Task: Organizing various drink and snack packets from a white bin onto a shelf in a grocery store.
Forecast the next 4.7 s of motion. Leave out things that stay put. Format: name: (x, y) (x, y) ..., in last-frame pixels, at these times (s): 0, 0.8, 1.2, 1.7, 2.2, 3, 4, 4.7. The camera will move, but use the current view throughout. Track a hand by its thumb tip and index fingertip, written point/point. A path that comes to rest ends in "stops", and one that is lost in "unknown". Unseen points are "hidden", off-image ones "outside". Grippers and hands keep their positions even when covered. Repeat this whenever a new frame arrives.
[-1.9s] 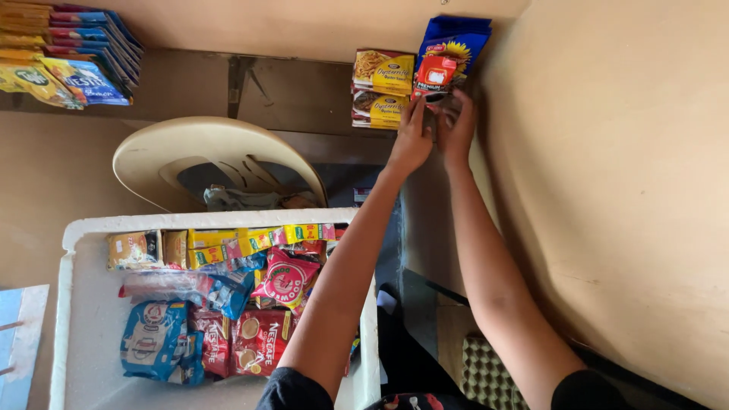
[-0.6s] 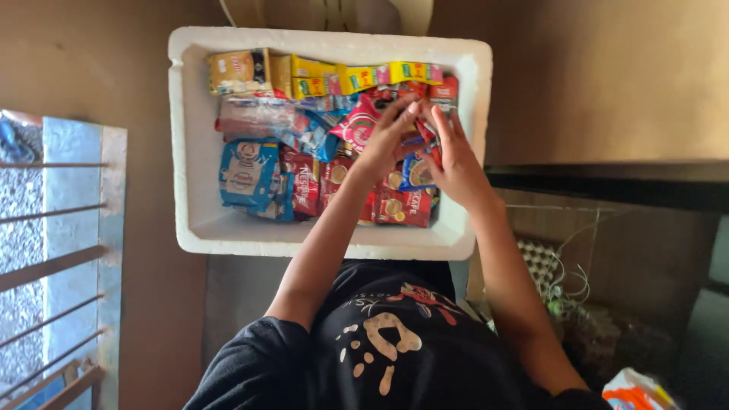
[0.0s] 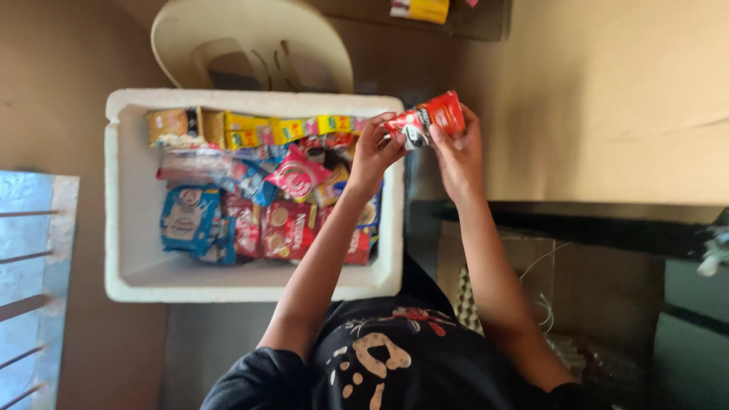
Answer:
red Great Taste coffee sachet: (425, 120) outside outside outside outside outside hidden hidden
red Great Taste coffee sachet: hidden hidden hidden hidden hidden hidden (324, 149) (301, 160)
left hand: (402, 138)/(395, 116) (464, 49)/(464, 22) (457, 45)/(454, 10) (454, 41)/(459, 8) (456, 36)/(459, 10) (460, 24)/(464, 15) (302, 157)/(303, 146) (321, 152)/(312, 139)
right hand: (435, 128)/(450, 108) (493, 7)/(501, 1) (482, 15)/outside (473, 35)/(485, 4) (469, 37)/outside (466, 54)/(487, 8) (348, 146)/(342, 130) (328, 191)/(336, 176)

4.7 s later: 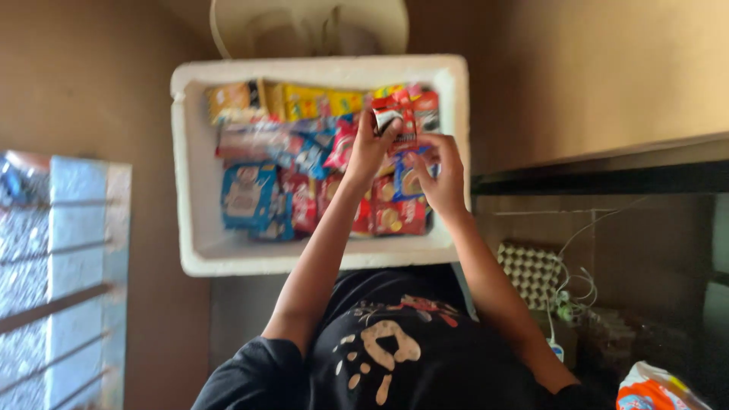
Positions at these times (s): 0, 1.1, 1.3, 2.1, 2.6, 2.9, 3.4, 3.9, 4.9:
red Great Taste coffee sachet: (395, 121) outside outside outside outside outside stops
red Great Taste coffee sachet: (426, 110) (426, 110) (426, 110) (426, 110) (426, 110) (426, 110) (444, 98) (389, 99) outside
left hand: (395, 119)/(383, 107) outside outside outside (532, 11)/outside (515, 52)/(525, 21) (379, 139)/(371, 121) (400, 109)/(399, 104) outside
right hand: (411, 156)/(420, 139) outside outside outside outside (536, 51)/(532, 32) (432, 138)/(426, 97) (395, 143)/(406, 88) outside

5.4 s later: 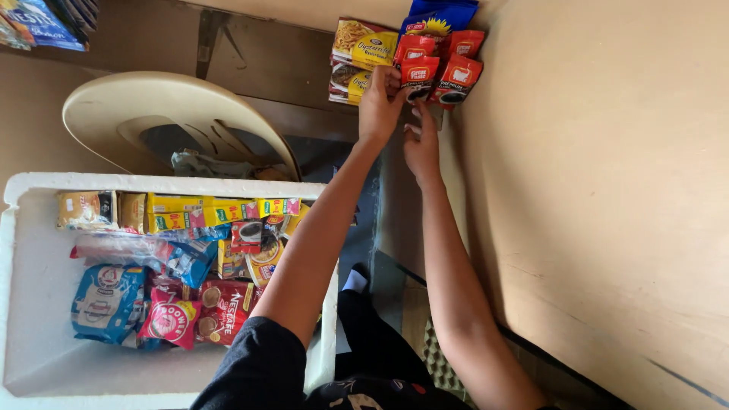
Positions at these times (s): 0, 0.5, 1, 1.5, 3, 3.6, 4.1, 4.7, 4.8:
red Great Taste coffee sachet: (418, 80) (417, 79) (416, 76) (410, 79) hidden (370, 65) stops
red Great Taste coffee sachet: (246, 236) (246, 236) (246, 236) (246, 236) (221, 231) (395, 113) (417, 88) stops
left hand: (409, 90)/(395, 77) (407, 90)/(392, 62) (403, 85)/(390, 64) (404, 90)/(388, 67) (210, 238)/(218, 228) (369, 122)/(370, 97) (394, 98)/(392, 85) (392, 113)/(389, 101) (394, 116)/(391, 103)
right hand: (408, 129)/(419, 98) (406, 132)/(418, 97) (407, 134)/(418, 95) (399, 134)/(413, 97) (207, 270)/(221, 249) (381, 157)/(391, 130) (393, 129)/(406, 99) (392, 138)/(403, 111) (392, 139)/(404, 113)

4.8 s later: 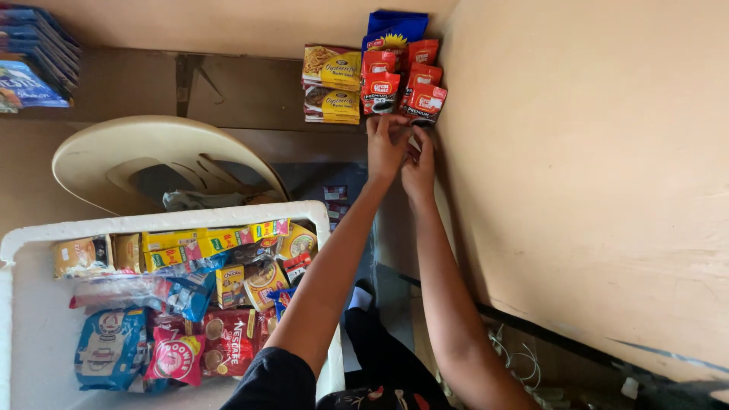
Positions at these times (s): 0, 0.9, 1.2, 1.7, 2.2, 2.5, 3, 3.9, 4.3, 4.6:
red Great Taste coffee sachet: (425, 105) (416, 58) stops
red Great Taste coffee sachet: (297, 265) (297, 265) (297, 265) (297, 265) (252, 251) (268, 206) (359, 60) (379, 39) (361, 35) (361, 35)
dark blue snack packet: (281, 300) (281, 300) (281, 300) (298, 306) (307, 281) stops
left hand: (406, 133)/(401, 120) (326, 210)/(323, 200) (275, 276)/(277, 265) (263, 302)/(266, 288) (269, 285)/(261, 264) (282, 193)/(273, 171) (361, 67)/(360, 42) (381, 55)/(359, 34) (374, 75)/(345, 70) (340, 140)/(333, 150)
right hand: (408, 155)/(416, 127) (333, 218)/(325, 194) (303, 268)/(282, 248) (288, 312)/(289, 269) (263, 243)/(289, 228) (316, 201)/(323, 192) (384, 116)/(388, 97) (381, 106)/(392, 81) (375, 122)/(389, 99) (353, 152)/(352, 132)

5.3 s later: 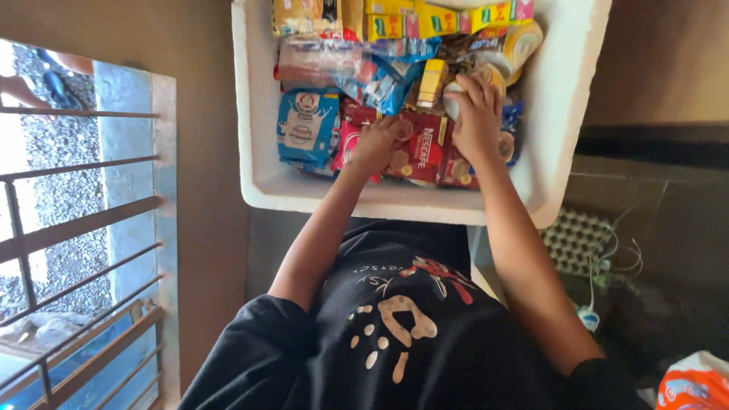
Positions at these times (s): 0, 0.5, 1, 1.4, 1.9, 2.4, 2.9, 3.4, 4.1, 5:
yellow Chuckie drink carton: (432, 83) (432, 83) (413, 89) (403, 67) outside hidden hidden hidden hidden hidden
red Nescafe sachet strip: (417, 147) (417, 147) (417, 147) (417, 147) (417, 147) (417, 147) (417, 147) (417, 147) (417, 147) (409, 98)
pink snack packet with round logo: (347, 146) (347, 146) (347, 146) (347, 146) (347, 146) (347, 146) (347, 146) (347, 146) (347, 146) (345, 77)
small yellow cup with white base: (473, 91) (471, 94) (452, 68) stops
left hand: (398, 151)/(403, 131) (396, 150)/(397, 130) (384, 129)/(384, 118) (413, 94)/(409, 50) outside unknown
right hand: (462, 113)/(449, 98) (482, 118)/(476, 118) (396, 112)/(421, 53) (382, 116)/(420, 42) outside unknown

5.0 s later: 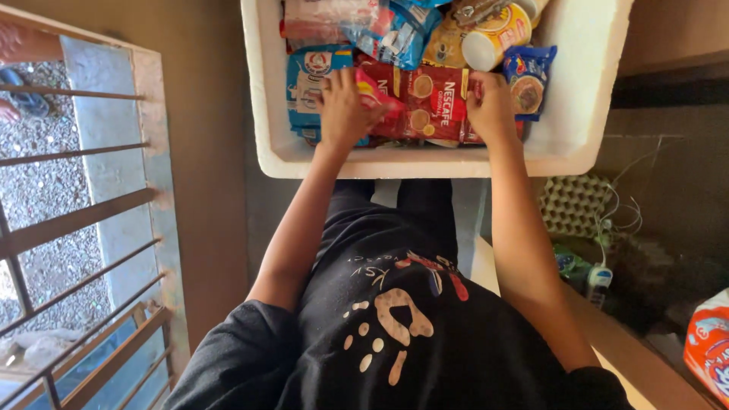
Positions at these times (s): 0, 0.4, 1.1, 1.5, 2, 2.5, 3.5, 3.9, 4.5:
red Nescafe sachet strip: (434, 104) (425, 110) (596, 47) (630, 41) (644, 34) outside outside outside outside
pink snack packet with round logo: (376, 93) (363, 86) stops
left hand: (394, 113)/(355, 74) (385, 117)/(393, 95) (449, 104)/(443, 44) (482, 130)/(471, 121) (578, 13)/(555, 10) (534, 113)/(524, 100) (610, 13)/outside (596, 14)/(578, 3) outside
right hand: (468, 92)/(475, 74) (423, 151)/(436, 82) outside outside (672, 32)/(628, 38) outside (705, 39)/outside (688, 29)/outside (626, 74)/outside

